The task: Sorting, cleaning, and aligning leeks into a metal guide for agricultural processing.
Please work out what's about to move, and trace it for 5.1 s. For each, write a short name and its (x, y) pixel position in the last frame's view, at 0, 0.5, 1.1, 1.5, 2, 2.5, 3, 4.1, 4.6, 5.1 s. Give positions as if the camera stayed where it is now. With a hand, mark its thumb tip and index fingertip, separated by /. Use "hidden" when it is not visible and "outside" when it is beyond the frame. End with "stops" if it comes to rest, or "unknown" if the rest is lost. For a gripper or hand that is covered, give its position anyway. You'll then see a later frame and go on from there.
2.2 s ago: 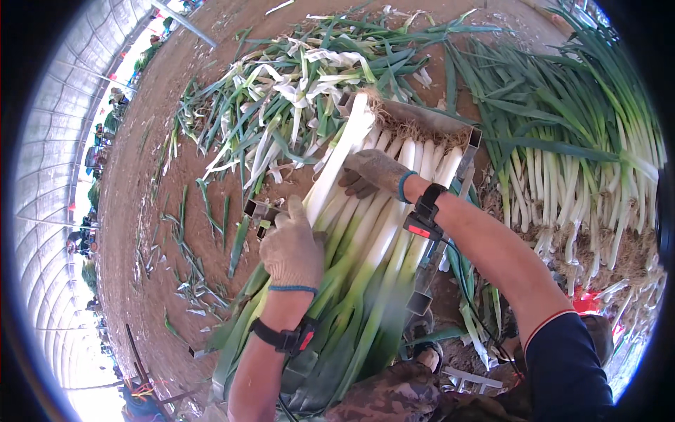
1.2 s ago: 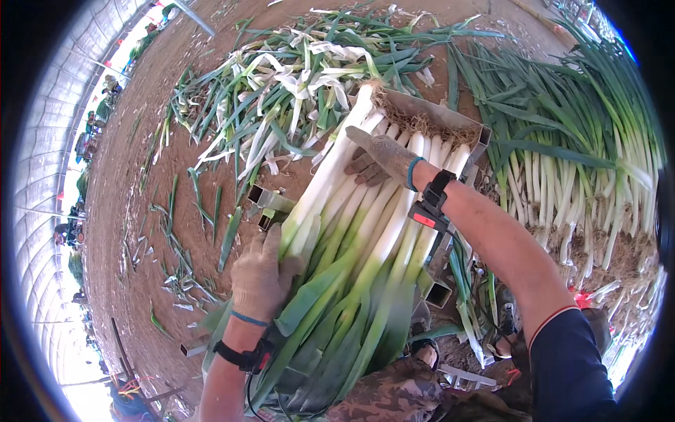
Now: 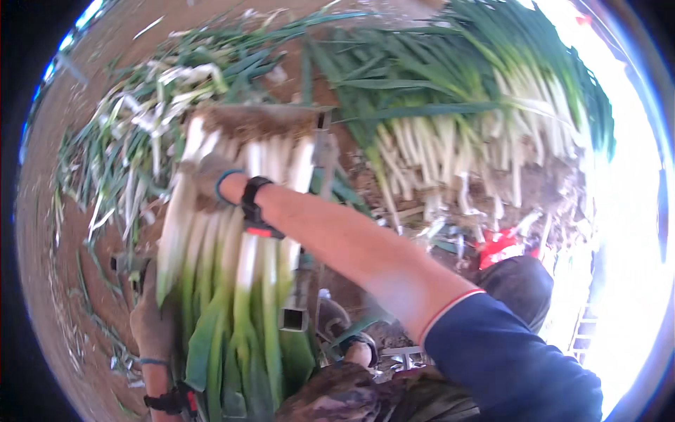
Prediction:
bunch of leeks with one curved stalk: hidden (382, 170) (366, 180) (333, 158) (315, 153) (358, 135) (406, 195) (414, 223) (410, 225) (420, 240)
left hand: (169, 300)/(149, 262) (161, 299)/(144, 260) (369, 381)/(372, 333) (413, 362)/(414, 322) (409, 359)/(404, 325) (418, 359)/(417, 326) (460, 283)/(441, 268) (458, 294)/(443, 289) (450, 293)/(437, 288) (437, 280)/(429, 276)
right hand: (182, 165)/(198, 195) (399, 214)/(399, 217) (370, 244)/(371, 233) (380, 191)/(380, 175) (353, 204)/(362, 198) (399, 186)/(405, 184) (439, 243)/(431, 233) (468, 171)/(480, 166) (467, 159)/(478, 160) (431, 309)/(433, 302)

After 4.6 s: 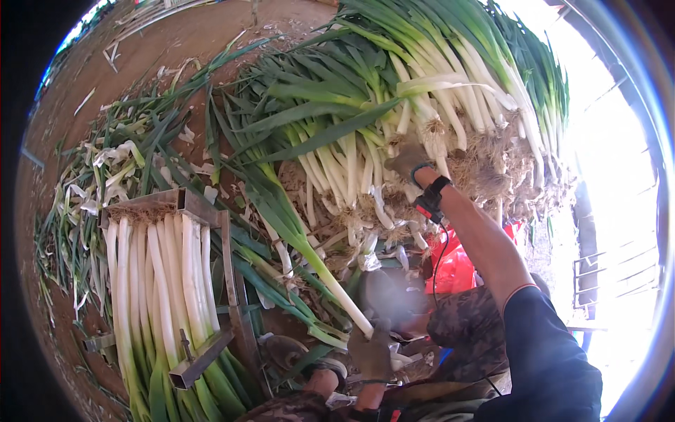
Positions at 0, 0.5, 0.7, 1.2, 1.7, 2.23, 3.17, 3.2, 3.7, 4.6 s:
bunch of leeks with one curved stalk: (316, 264) (332, 273) (329, 282) (315, 295) (317, 288) (326, 291) (331, 283) (329, 285) (332, 283) (361, 316)
left hand: (385, 321)/(372, 316) (366, 310)/(360, 306) (381, 327)/(375, 320) (359, 333)/(353, 327) (368, 326)/(359, 319) (375, 321)/(365, 314) (373, 327)/(371, 323) (373, 327)/(371, 323) (375, 327)/(370, 325) (398, 369)/(397, 358)
right hand: (385, 165)/(401, 161) (370, 338)/(373, 330) (381, 354)/(379, 348) (430, 208)/(431, 191) (438, 235)/(442, 229) (441, 241)/(447, 239) (384, 225)/(397, 209) (383, 226)/(397, 210) (386, 220)/(392, 211) (400, 384)/(396, 378)

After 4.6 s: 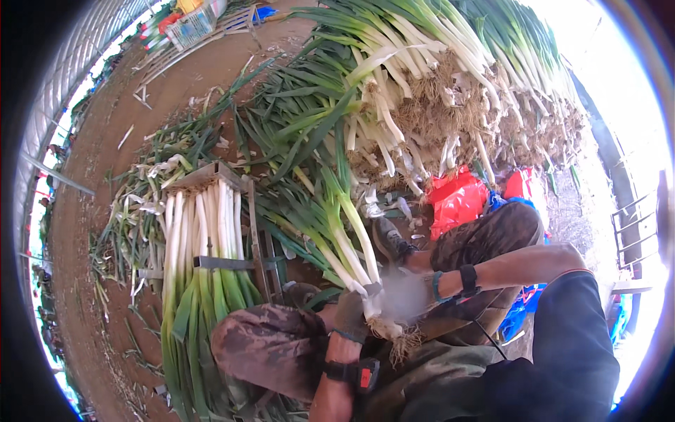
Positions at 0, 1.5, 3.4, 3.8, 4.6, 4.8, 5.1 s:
bunch of leeks with one curved stalk: (343, 243) (353, 211) (350, 209) hidden (182, 273) (187, 268) (188, 275)
left hand: (377, 290)/(381, 283) (401, 281)/(384, 249) (421, 233)/(318, 179) unknown
right hand: (391, 317)/(386, 309) (363, 242)/(328, 195) (426, 347)/outside unknown

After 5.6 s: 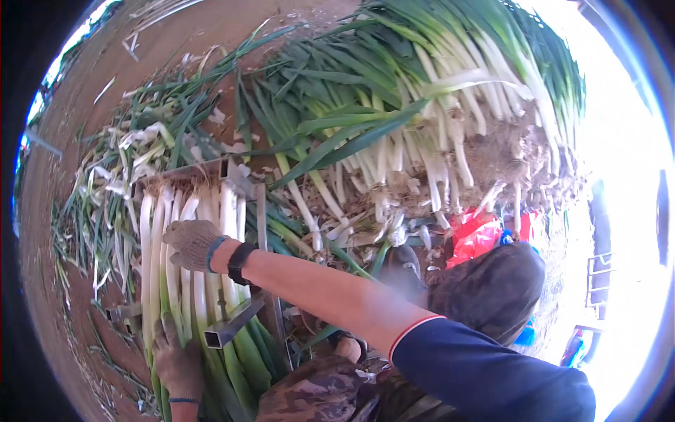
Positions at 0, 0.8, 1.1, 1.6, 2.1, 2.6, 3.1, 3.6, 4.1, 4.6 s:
bunch of long leeks: hidden hidden hidden (356, 154) (347, 204) (347, 206) (335, 227) (339, 245) (279, 279) (313, 275)
right hand: (182, 252)/(177, 241) (377, 173)/(387, 148) (361, 185)/(376, 149) (352, 183)/(372, 166) (388, 243)/(393, 238) (386, 228)/(374, 236) (348, 263)/(357, 251) (355, 288)/(352, 284) (315, 377)/(321, 341) (366, 251)/(380, 230)

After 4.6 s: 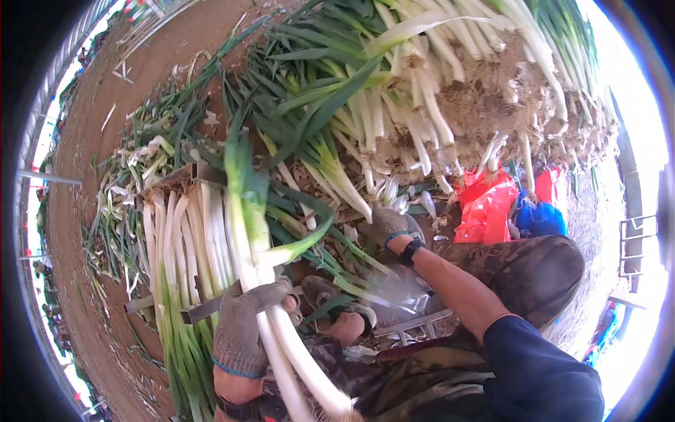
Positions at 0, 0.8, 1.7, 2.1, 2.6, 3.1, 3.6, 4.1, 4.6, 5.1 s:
bunch of long leeks: (253, 258) (197, 260) (201, 225) (197, 218) (198, 216) (202, 217) (210, 234) (316, 293) (343, 345) outside
single long leek: hidden hidden hidden hidden hidden (337, 156) (330, 157) (354, 250) (361, 337) (373, 404)
leek with muddy roots: hidden (369, 147) (315, 172) (328, 187) (328, 187) (328, 187) (328, 187) hidden hidden hidden
left hand: (280, 289)/(280, 283) (235, 291)/(229, 279) (243, 289)/(241, 281) (241, 281)/(241, 280) (242, 271)/(244, 269) (238, 271)/(242, 270) (253, 290)/(246, 267) (344, 302)/(342, 293) (367, 357)/(366, 349) outside
right hand: (361, 225)/(376, 202) (377, 178)/(377, 170) (335, 201)/(340, 192) (331, 166)/(332, 164) (328, 166)/(332, 157) (342, 168)/(345, 160) (362, 208)/(366, 200) (406, 351)/(409, 341) (387, 336)/(377, 286) (342, 386)/(313, 368)

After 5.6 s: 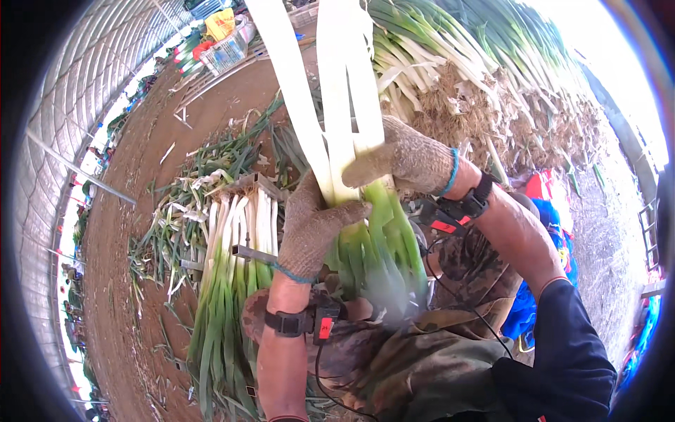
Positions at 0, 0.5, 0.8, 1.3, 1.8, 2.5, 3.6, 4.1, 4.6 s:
bunch of long leeks: (335, 185) (318, 169) (340, 186) (318, 192) (339, 168) (361, 188) (396, 196) (410, 208) (380, 112)
single long leek: (374, 174) (416, 158) (399, 168) (433, 158) (407, 166) (422, 185) (420, 193) (439, 201) (394, 81)
left hand: (365, 207)/(352, 169) (345, 192)/(336, 175) (359, 229)/(361, 199) (336, 232)/(336, 201) (364, 185)/(349, 175) (371, 198)/(358, 188) (416, 228)/(408, 228) (442, 247)/(437, 225) (339, 118)/(349, 81)
right hand: (354, 176)/(328, 157) (383, 118)/(372, 103) (366, 184)/(346, 162) (402, 134)/(400, 134) (392, 103)/(371, 113) (392, 146)/(382, 146) (394, 153)/(382, 152) (427, 180)/(388, 159) (544, 82)/(504, 68)

